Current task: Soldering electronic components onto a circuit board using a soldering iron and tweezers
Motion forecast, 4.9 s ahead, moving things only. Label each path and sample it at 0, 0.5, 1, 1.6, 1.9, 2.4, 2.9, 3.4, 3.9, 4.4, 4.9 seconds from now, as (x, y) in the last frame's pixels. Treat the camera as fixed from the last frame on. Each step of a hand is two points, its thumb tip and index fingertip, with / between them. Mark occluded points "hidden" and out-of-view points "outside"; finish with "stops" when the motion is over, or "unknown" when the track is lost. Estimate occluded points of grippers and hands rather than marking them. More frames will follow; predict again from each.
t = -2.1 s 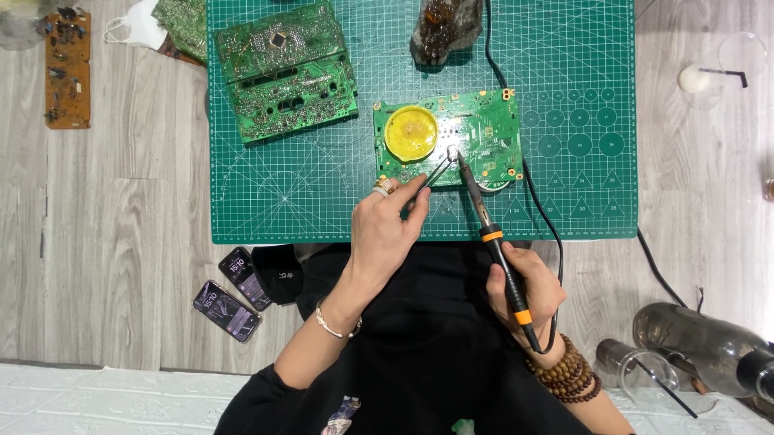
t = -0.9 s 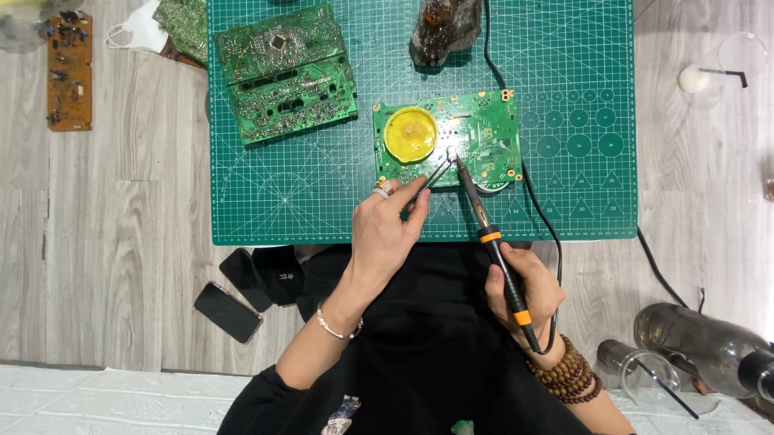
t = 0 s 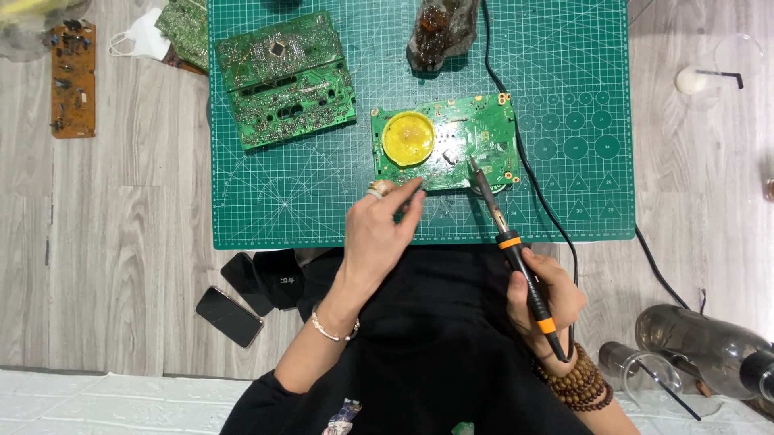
black and orange soldering iron: (515, 255) (522, 252) (505, 248) (498, 245) (499, 245) (499, 246) (504, 244) (503, 243) (505, 244) (501, 239) (501, 237)
metal tweezers: (414, 196) (418, 187) (423, 180) (430, 178) (431, 178) (431, 178) (433, 177) (433, 175) stops
left hand: (421, 196)/(422, 183) (427, 188)/(428, 175) (426, 187)/(426, 175) (428, 188)/(429, 176) (428, 188)/(429, 174) (428, 188)/(429, 175) (429, 187)/(430, 174) (429, 187)/(430, 174) (427, 184)/(428, 171) (428, 183)/(429, 170) (425, 184)/(423, 168)
right hand: (516, 272)/(525, 256) (527, 265)/(533, 249) (504, 263)/(513, 248) (497, 261)/(506, 245) (497, 261)/(506, 245) (494, 260)/(503, 247) (502, 257)/(511, 244) (501, 258)/(511, 244) (503, 258)/(511, 241) (499, 254)/(508, 239) (498, 252)/(509, 238)

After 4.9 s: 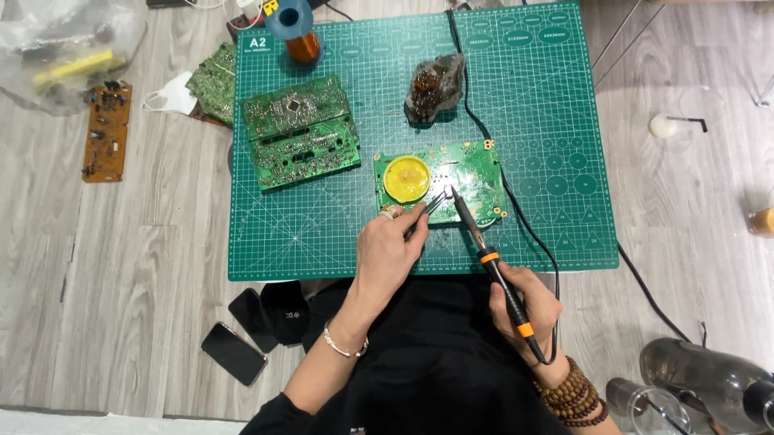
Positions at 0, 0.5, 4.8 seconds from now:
black and orange soldering iron: (495, 269) (495, 275) (580, 107)
white face mask: (178, 94) (178, 94) (587, 116)
left hand: (423, 221)/(422, 207) (422, 221)/(420, 207) (445, 176)/(470, 180)
right hand: (493, 284)/(503, 271) (495, 290)/(504, 275) (531, 202)/(508, 186)

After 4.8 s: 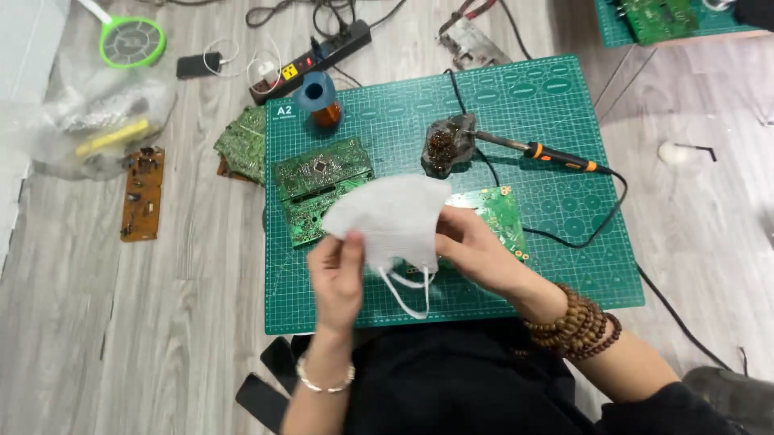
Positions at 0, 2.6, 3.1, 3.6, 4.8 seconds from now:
black and orange soldering iron: (538, 152) (538, 152) (538, 152) (440, 108) (491, 253)
metal tweezers: hidden (335, 335) (335, 335) (335, 335) (358, 309)
right hand: (425, 237)/(404, 226) (719, 367)/(710, 392) (459, 144)/(440, 151) (460, 94)/(454, 103) (515, 243)/(501, 247)

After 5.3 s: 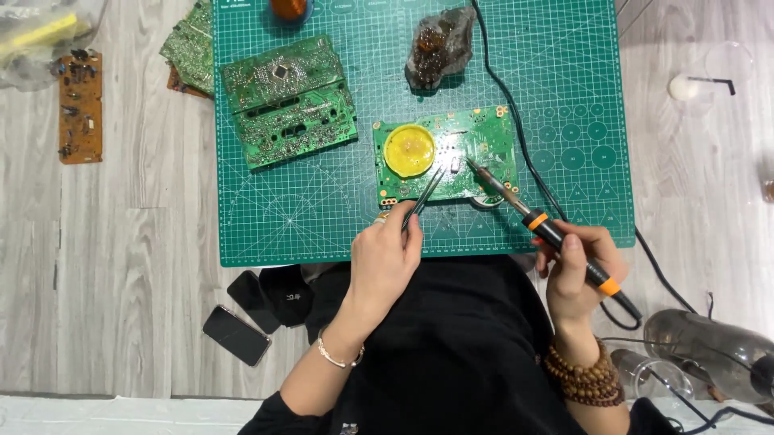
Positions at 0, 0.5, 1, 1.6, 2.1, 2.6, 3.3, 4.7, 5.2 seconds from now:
black and orange soldering iron: (548, 232) (524, 247) (521, 250) (507, 255) (500, 259) stops
right hand: (572, 234)/(556, 226) (541, 247)/(532, 237) (529, 252)/(527, 239) (503, 262)/(510, 246) (496, 267)/(504, 252) (495, 261)/(503, 247) (499, 265)/(507, 250) (491, 261)/(501, 248) (490, 261)/(500, 248)

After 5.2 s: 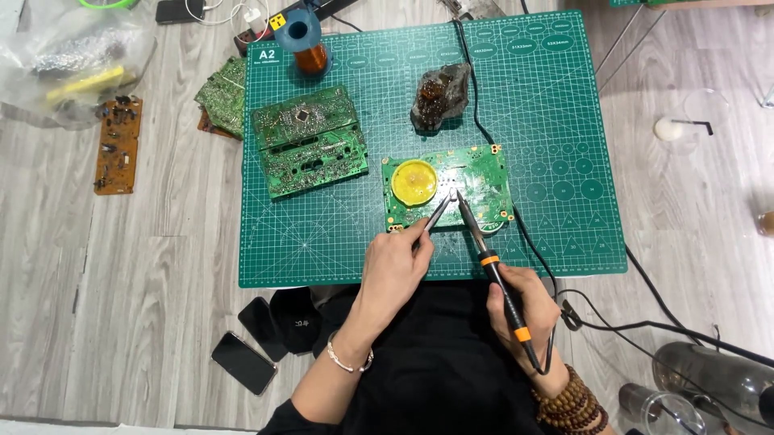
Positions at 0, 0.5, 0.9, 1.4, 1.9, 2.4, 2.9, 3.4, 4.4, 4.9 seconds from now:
black and orange soldering iron: (495, 273) (496, 277) (506, 277) (516, 276) (516, 276) (513, 279) (507, 280) (505, 280) (508, 283) (514, 282)
right hand: (493, 285)/(502, 273) (494, 290)/(505, 279) (507, 289)/(518, 275) (518, 286)/(527, 274) (518, 287)/(528, 275) (515, 287)/(522, 278) (508, 289)/(515, 278) (505, 290)/(510, 278) (507, 292)/(513, 282) (517, 291)/(523, 280)

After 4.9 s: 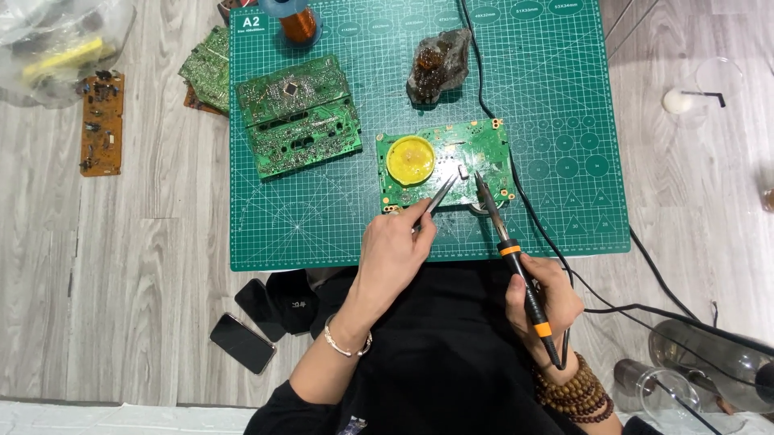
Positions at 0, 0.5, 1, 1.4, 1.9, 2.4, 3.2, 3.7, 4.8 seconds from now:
black and orange soldering iron: (514, 263) (517, 264) (521, 266) (522, 264) (524, 258) (524, 251) (525, 251) (523, 248) (537, 239)
metal tweezers: (435, 201) (430, 196) (440, 187) (427, 193) (439, 186) (441, 163) (436, 158) (438, 171) (435, 180)
left hand: (422, 216)/(428, 205) (418, 207)/(424, 196) (431, 197)/(436, 185) (416, 204)/(421, 195) (427, 195)/(435, 189) (429, 159)/(441, 156) (423, 154)/(432, 155) (433, 173)/(435, 166) (431, 188)/(422, 178)
right hand: (516, 273)/(523, 261) (518, 274)/(527, 263) (525, 274)/(531, 262) (526, 274)/(530, 260) (527, 267)/(532, 255) (529, 259)/(534, 247) (528, 256)/(531, 246) (529, 256)/(531, 245) (538, 249)/(539, 235)

